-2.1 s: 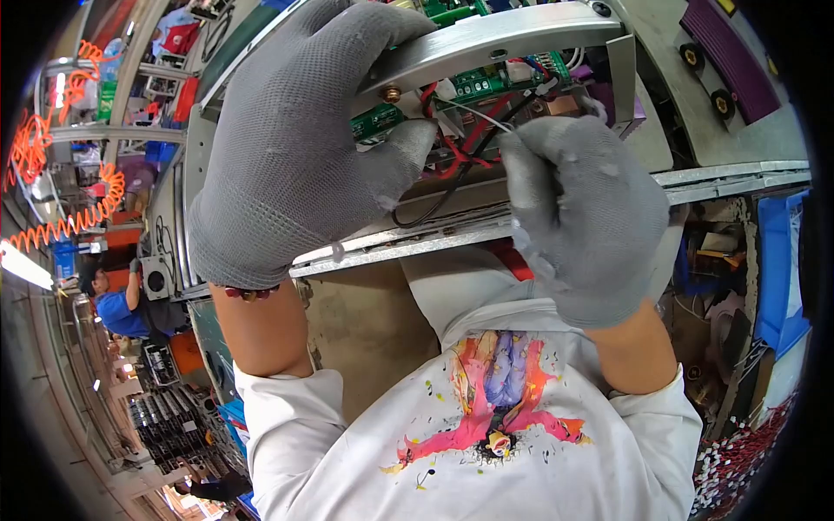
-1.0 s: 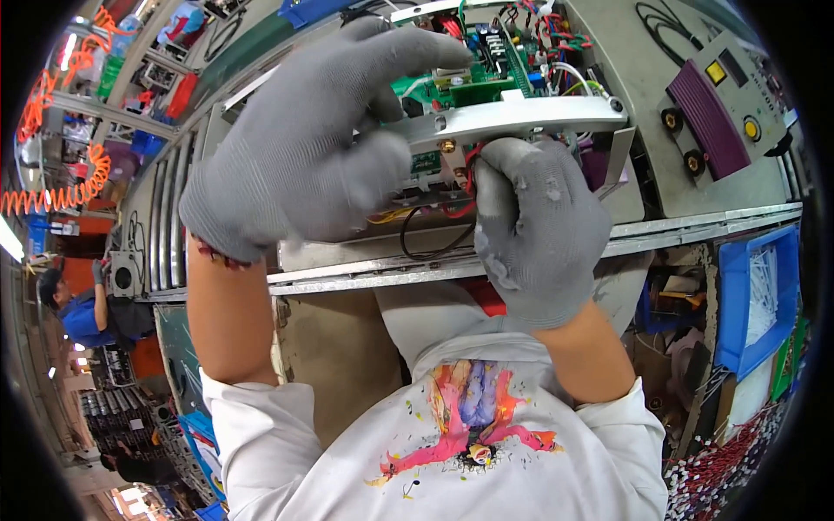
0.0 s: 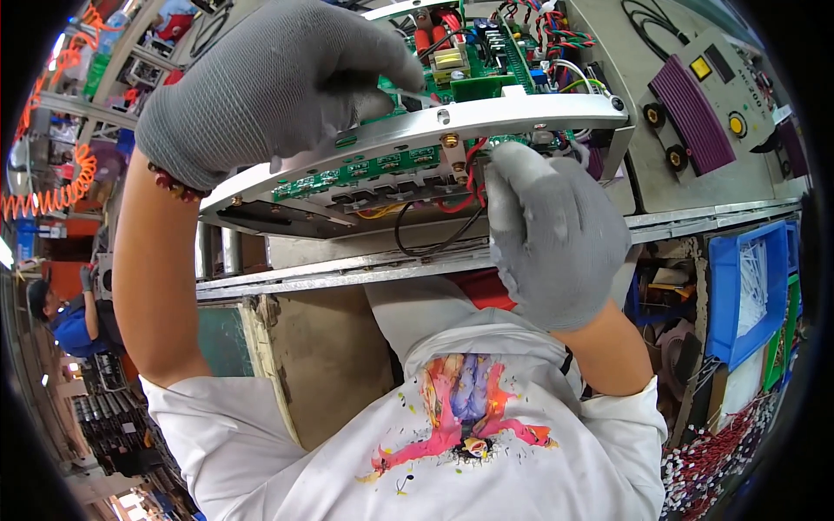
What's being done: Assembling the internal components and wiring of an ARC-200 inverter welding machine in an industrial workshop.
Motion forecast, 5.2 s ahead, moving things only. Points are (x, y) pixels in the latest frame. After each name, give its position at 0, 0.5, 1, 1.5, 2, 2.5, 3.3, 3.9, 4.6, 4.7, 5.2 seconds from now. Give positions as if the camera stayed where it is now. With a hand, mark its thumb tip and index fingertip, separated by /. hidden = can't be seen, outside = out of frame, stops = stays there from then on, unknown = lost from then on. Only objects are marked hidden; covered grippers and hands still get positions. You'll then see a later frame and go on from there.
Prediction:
white zip tie: (420, 96) (417, 101) (399, 99) (380, 97) hidden hidden hidden hidden hidden hidden (296, 189)
left hand: (370, 94)/(396, 76) (411, 91)/(423, 79) (368, 102)/(366, 99) (319, 177)/(334, 64) (323, 158)/(377, 108) (258, 177)/(296, 123) (198, 222)/(217, 165) (215, 211)/(214, 186) (244, 209)/(265, 129) (222, 199)/(222, 131) (303, 204)/(320, 208)
right hand: (514, 176)/(507, 154) (527, 166)/(526, 144) (501, 154)/(504, 147) (509, 158)/(506, 145) (455, 175)/(455, 167) (349, 196)/(342, 186) (259, 236)/(240, 226) (263, 239)/(229, 209) (261, 240)/(277, 220) (273, 234)/(286, 226) (337, 221)/(324, 200)

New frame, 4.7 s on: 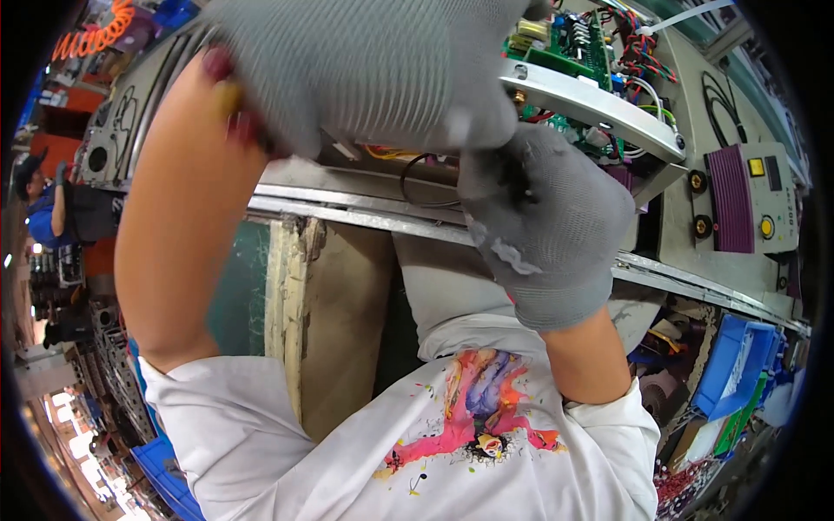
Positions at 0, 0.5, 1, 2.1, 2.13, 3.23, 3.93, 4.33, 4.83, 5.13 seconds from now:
white zip tie: hidden (547, 125) (567, 115) (553, 129) (556, 128) (531, 141) (532, 185) (557, 132) (547, 125) (535, 121)
left hand: (458, 73)/outside (567, 150)/(548, 159) (546, 126)/(536, 135) (547, 159)/(534, 180) (544, 159)/(533, 178) (542, 166)/(549, 172) (540, 138)/(532, 155) (544, 137)/(527, 163) (534, 124)/(520, 131) (531, 125)/(510, 129)
right hand: (471, 157)/(500, 157) (560, 183)/(559, 154) (622, 168)/(629, 156) (576, 172)/(579, 163) (580, 176)/(587, 168) (572, 207)/(581, 188) (543, 227)/(556, 211) (538, 218)/(547, 200) (512, 209)/(534, 183) (494, 200)/(522, 184)

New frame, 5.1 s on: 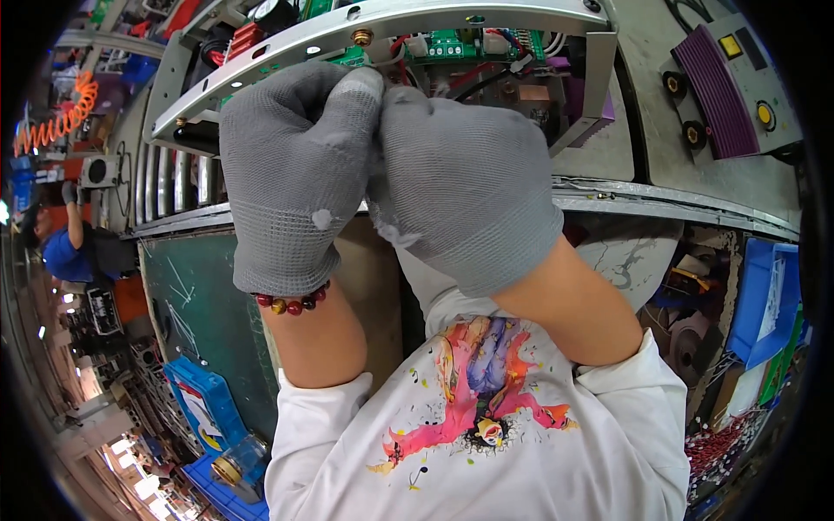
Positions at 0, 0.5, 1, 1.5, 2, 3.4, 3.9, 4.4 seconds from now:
white zip tie: (388, 63) (369, 146) stops
left hand: (366, 69)/(367, 81) (339, 65)/(312, 31) (452, 177)/(386, 138) (481, 107)/(458, 97) (498, 145)/(475, 111) (475, 174)/(461, 178) (448, 226)/(424, 194) (463, 220)/(450, 197)
right hand: (380, 155)/(402, 130) (427, 176)/(459, 181) (779, 320)/(789, 302) (766, 310)/(767, 302) unknown

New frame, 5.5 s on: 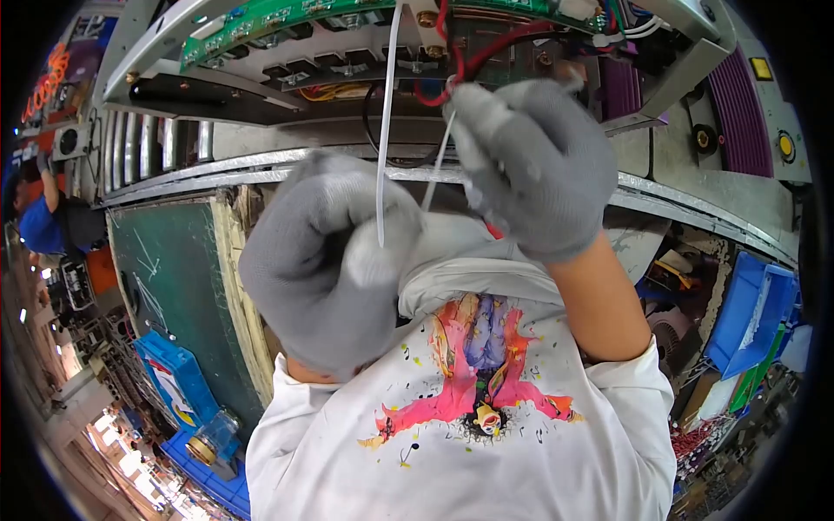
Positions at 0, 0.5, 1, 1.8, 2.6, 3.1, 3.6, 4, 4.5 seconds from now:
white zip tie: (439, 163) (426, 175) (413, 188) stops
white zip tie: hidden hidden hidden hidden (753, 430) (616, 223) (648, 248) (623, 250) (620, 256)
left hand: (408, 221)/(404, 205) (487, 277)/(486, 264) (441, 108)/(401, 87) (481, 214)/(462, 204) (508, 209)/(506, 186) (646, 250)/(644, 231) (658, 261)/(662, 249) (582, 274)/(593, 251) (510, 239)/(516, 224)
right hand: (464, 136)/(456, 104) (459, 124)/(450, 146) (775, 312)/(792, 294) (717, 416)/(721, 417) (741, 425)/(742, 424) (619, 262)/(620, 234) (742, 421)/(748, 432) (647, 265)/(641, 243) (554, 250)/(553, 220)

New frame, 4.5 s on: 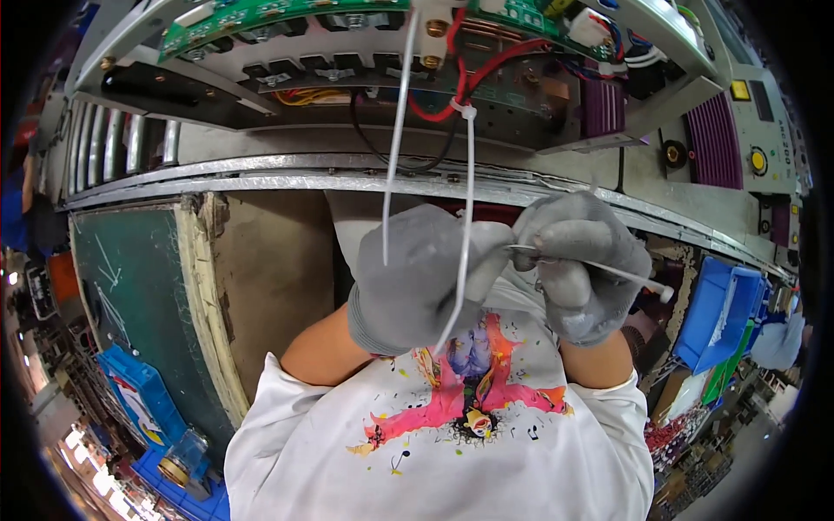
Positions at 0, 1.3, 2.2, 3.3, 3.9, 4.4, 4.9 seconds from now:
white zip tie: (597, 266) (595, 121) hidden (502, 99) (334, 153) (331, 131) (352, 120)
left hand: (487, 250)/(493, 236) (467, 135)/(453, 111) (455, 121)/(451, 105) (414, 99)/(404, 87) (310, 146)/(298, 146) (312, 145)/(305, 133) (321, 139)/(321, 118)
right hand: (533, 261)/(533, 233) (514, 97)/(526, 80) (518, 108)/(528, 97) (460, 103)/(456, 92) (334, 124)/(331, 101) (345, 121)/(341, 105) (369, 131)/(365, 108)

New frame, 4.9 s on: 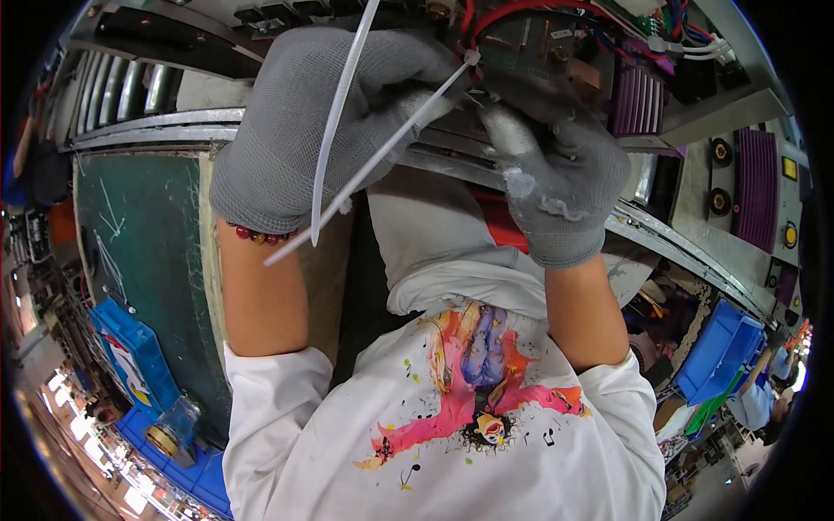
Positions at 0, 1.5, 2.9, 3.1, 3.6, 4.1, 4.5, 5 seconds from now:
white zip tie: (472, 96) (482, 102) (461, 98) (464, 129) hidden hidden hidden hidden
left hand: (428, 108)/(435, 84) (446, 115)/(451, 85) (465, 155)/(447, 150) (473, 91)/(478, 101) (464, 83)/(470, 69) (470, 78)/(473, 73) (497, 114)/(485, 96) (514, 116)/(507, 101)
right hand: (487, 115)/(489, 87) (501, 123)/(505, 102) (487, 146)/(492, 128) (484, 153)/(481, 135) (461, 133)/(479, 120) (464, 147)/(467, 135) (507, 157)/(511, 140) (533, 133)/(518, 110)

